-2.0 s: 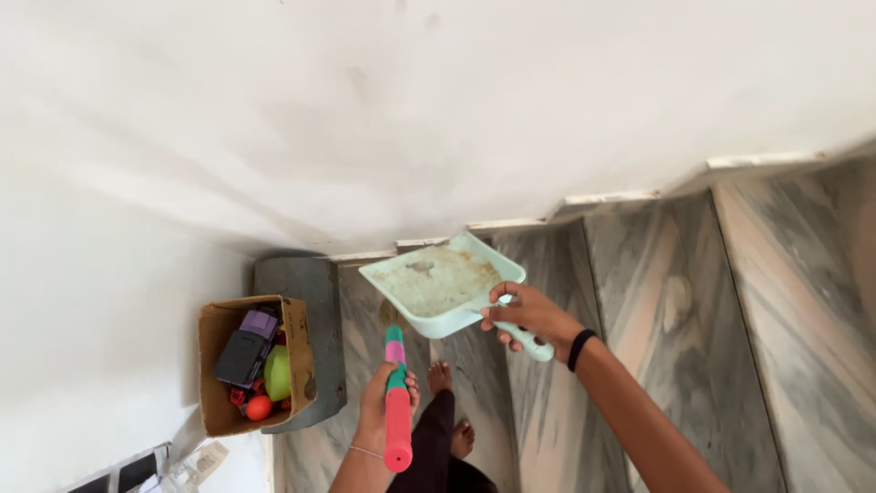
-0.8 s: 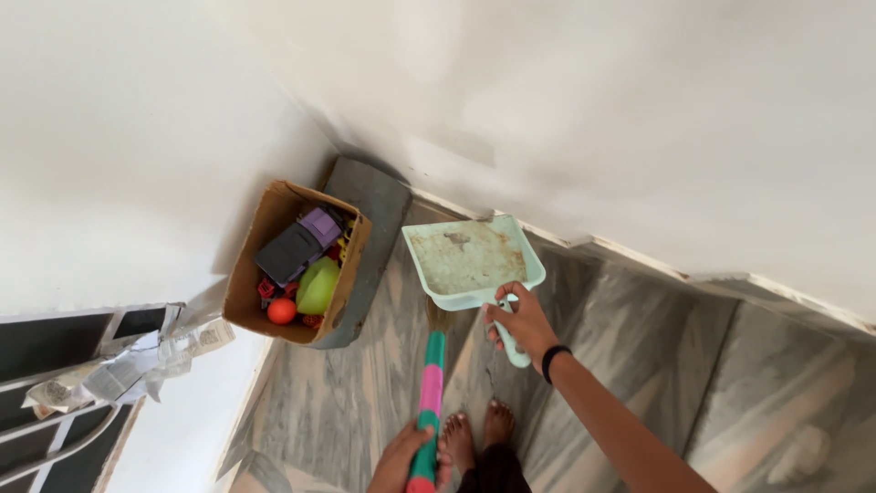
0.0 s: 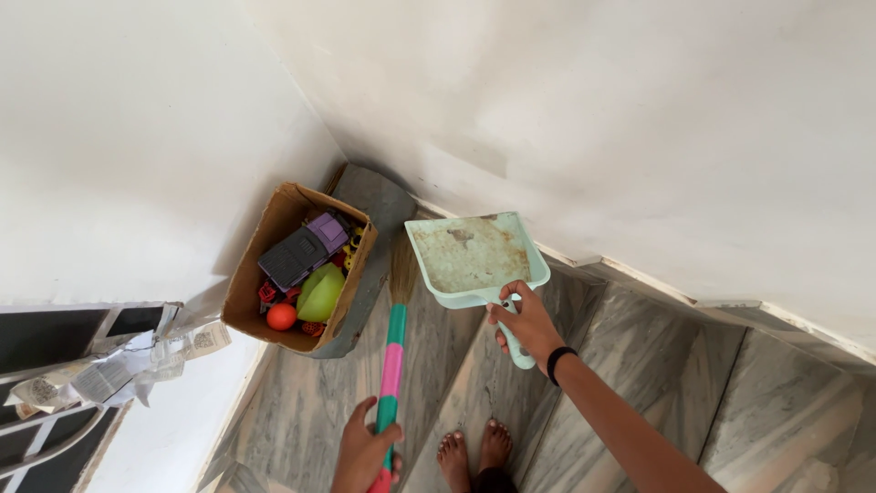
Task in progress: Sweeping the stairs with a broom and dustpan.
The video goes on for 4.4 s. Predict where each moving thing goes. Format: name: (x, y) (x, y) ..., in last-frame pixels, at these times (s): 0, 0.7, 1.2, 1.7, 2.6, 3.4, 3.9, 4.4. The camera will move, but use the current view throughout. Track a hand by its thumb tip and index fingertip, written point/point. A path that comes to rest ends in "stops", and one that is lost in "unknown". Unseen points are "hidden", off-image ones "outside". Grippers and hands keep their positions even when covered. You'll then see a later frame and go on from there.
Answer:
grass broom with pink and teal handle: (391, 370) (403, 363) (400, 354) (406, 340) (403, 332) (339, 366) (347, 393) (378, 349)
mint green plastic dustpan: (479, 259) (473, 255) (493, 240) (503, 239) (496, 252) (506, 252) (505, 256) (506, 260)
left hand: (400, 426)/(378, 397) (384, 395)/(386, 377) (382, 379)/(383, 365) (387, 360)/(390, 349) (377, 331)/(380, 325) (309, 381)/(311, 377) (337, 396)/(339, 388) (356, 366)/(359, 359)
right hand: (487, 307)/(500, 302) (484, 296)/(497, 291) (513, 278)/(524, 273) (526, 274)/(539, 272) (520, 288)/(533, 284) (530, 289)/(544, 286) (530, 293)/(545, 291) (531, 297)/(544, 293)

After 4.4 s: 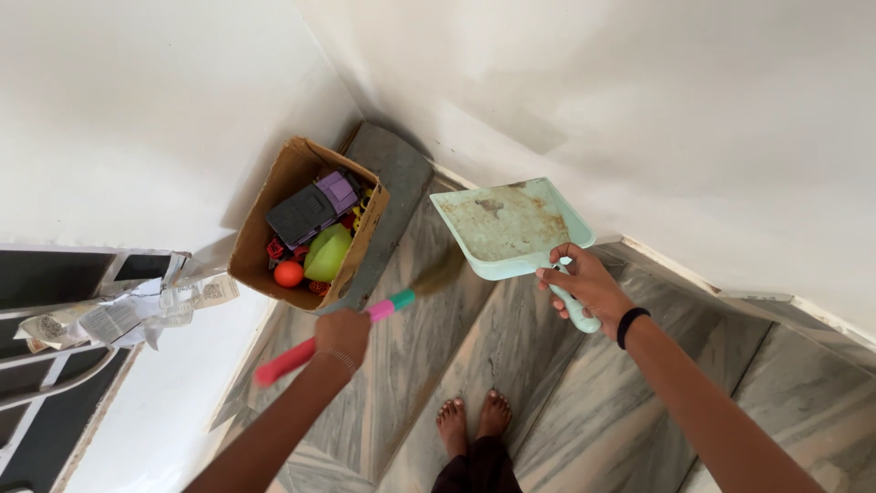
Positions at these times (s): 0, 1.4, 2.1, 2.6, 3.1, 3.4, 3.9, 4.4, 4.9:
grass broom with pink and teal handle: (378, 312) (354, 271) (364, 303) (391, 331) (383, 316) (334, 315) (317, 329) (336, 315) (344, 301)
mint green plastic dustpan: (513, 229) (469, 307) (491, 339) (515, 355) (522, 377) (518, 383) (512, 393) (514, 390) (516, 386)
left hand: (355, 327)/(359, 320) (327, 288)/(332, 281) (341, 314)/(344, 311) (373, 352)/(380, 336) (355, 322)/(365, 311) (284, 332)/(312, 309) (272, 342)/(306, 322) (291, 318)/(320, 306) (301, 308)/(333, 292)
right hand: (536, 270)/(551, 266) (462, 357)/(479, 357) (481, 380)/(497, 382) (505, 394)/(520, 395) (509, 416)/(525, 418) (504, 422)/(519, 424) (495, 433)/(508, 437) (497, 428)/(510, 434) (500, 422)/(513, 426)

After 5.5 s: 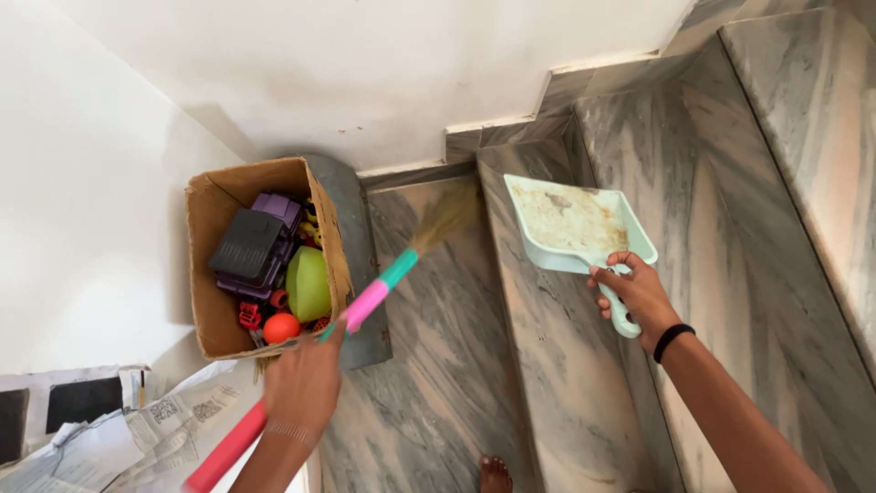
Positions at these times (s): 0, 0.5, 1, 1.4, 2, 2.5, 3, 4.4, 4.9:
grass broom with pink and teal handle: (364, 305) (363, 318) (371, 395) (402, 319) (345, 427) (358, 467) outside outside outside
mint green plastic dustpan: (578, 226) (581, 222) (602, 252) (610, 265) (614, 379) (635, 447) (609, 474) outside outside
left hand: (326, 354)/(343, 309) (320, 374)/(335, 334) (327, 451)/(342, 402) (384, 345)/(380, 340) (321, 476)/(321, 438) outside/(336, 481) outside outside outside
right hand: (592, 271)/(607, 266) (597, 269)/(611, 264) (620, 300)/(635, 296) (628, 314)/(643, 308) (627, 433)/(644, 425) outside outside outside outside

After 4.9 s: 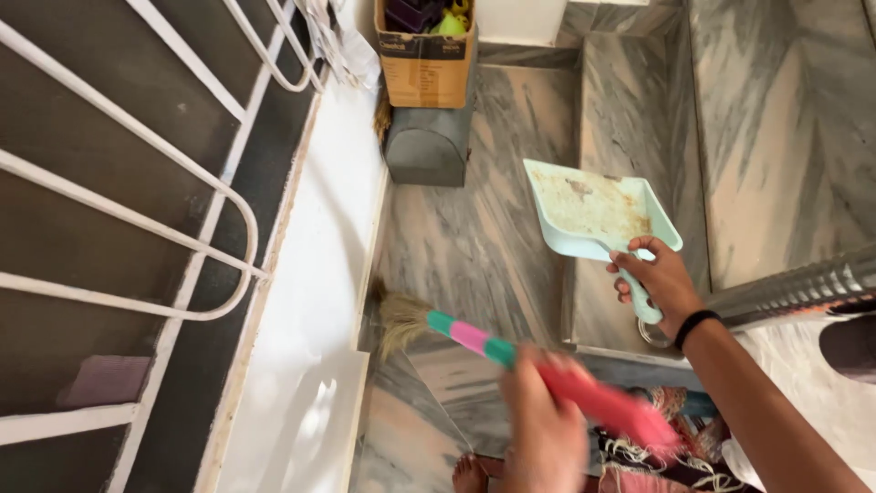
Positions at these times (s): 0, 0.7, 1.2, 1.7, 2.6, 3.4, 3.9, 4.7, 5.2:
grass broom with pink and teal handle: (474, 340) (493, 376) (479, 363) (467, 334) (425, 381) (459, 276) (510, 170) (433, 169) (502, 287)
mint green plastic dustpan: (598, 212) (606, 244) (598, 245) (588, 246) (576, 231) (644, 183) (657, 155) (654, 157) (665, 180)
left hand: (526, 341)/(537, 353) (547, 393)/(551, 406) (504, 353)/(507, 362) (493, 336)/(496, 345) (437, 435)/(421, 402) (431, 337)/(436, 291) (489, 196)/(489, 188) (364, 180)/(406, 160) (458, 300)/(472, 293)
right hand: (617, 256)/(630, 250) (627, 284)/(643, 277) (615, 284)/(630, 275) (604, 286)/(620, 278) (593, 268)/(610, 260) (662, 218)/(680, 215) (675, 192)/(691, 193) (671, 198)/(688, 197) (682, 223)/(703, 222)

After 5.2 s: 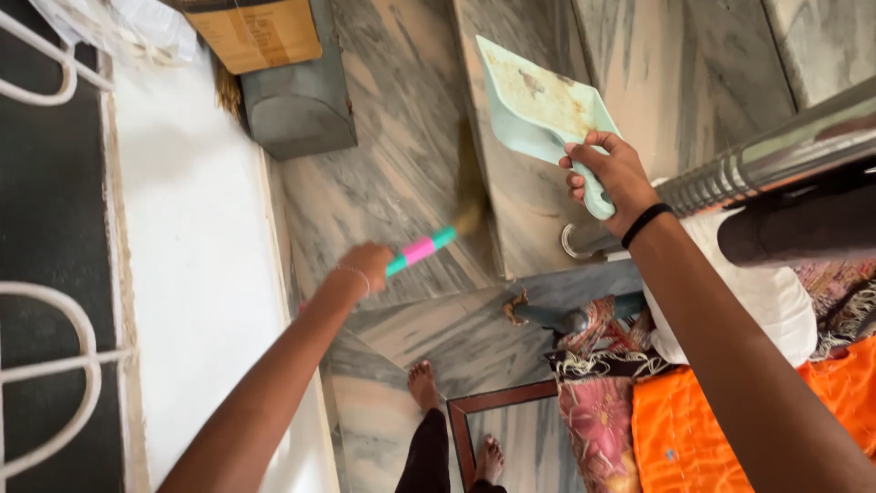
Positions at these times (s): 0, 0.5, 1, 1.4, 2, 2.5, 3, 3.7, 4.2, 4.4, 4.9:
grass broom with pink and teal handle: (418, 251) (345, 332) (388, 263) (400, 405) (392, 347) outside (421, 454) (450, 447) (435, 405) (423, 455) outside
mint green plastic dustpan: (542, 105) (562, 139) (559, 167) (560, 193) (550, 243) (547, 290) (554, 329) (520, 347) (523, 340) (521, 335) (481, 353)
left hand: (375, 279)/(389, 266) (255, 370)/(309, 328) (350, 308)/(363, 286) (354, 436)/(371, 416) (358, 396)/(365, 378) outside outside/(391, 469) outside/(451, 487) (454, 437)/(451, 437) (470, 468)/(465, 465) outside
right hand: (569, 150)/(588, 142) (586, 183)/(604, 174) (586, 209)/(603, 199) (589, 237)/(606, 225) (578, 288)/(595, 276) (581, 340)/(598, 326) (589, 371)/(606, 358) (558, 388)/(575, 370) (565, 382)/(579, 365) (562, 375)/(575, 359) (525, 376)/(538, 367)

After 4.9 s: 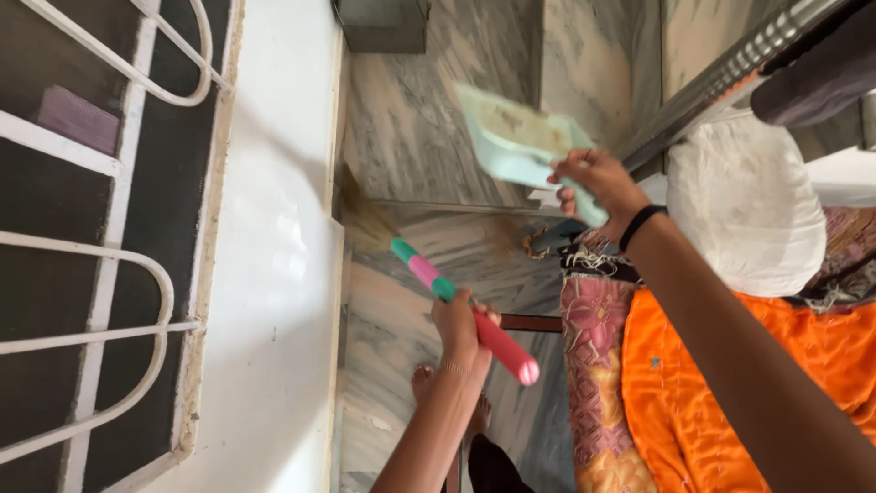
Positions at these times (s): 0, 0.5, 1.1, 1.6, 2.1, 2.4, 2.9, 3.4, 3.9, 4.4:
grass broom with pink and teal handle: (426, 273) (403, 258) (415, 267) (439, 286) (437, 289) (429, 300) (477, 335) (575, 392) (559, 370) (530, 408)
mint green plastic dustpan: (521, 141) (464, 170) (444, 177) (446, 216) (464, 202) (467, 202) (508, 193) (550, 176) (552, 196) (556, 200)
left hand: (470, 289)/(462, 294) (417, 282)/(417, 288) (420, 291)/(429, 296) (447, 310)/(456, 314) (448, 317)/(457, 324) (451, 336)/(451, 337) (519, 410)/(498, 381) (595, 478)/(578, 448) (582, 426)/(547, 392) (561, 459)/(536, 439)
right hand: (556, 166)/(568, 165) (494, 187)/(506, 177) (466, 201)/(469, 191) (469, 240)/(468, 230) (487, 225)/(488, 214) (489, 225)/(490, 215) (535, 215)/(534, 206) (584, 192)/(582, 184) (584, 213)/(581, 205) (589, 216)/(586, 207)

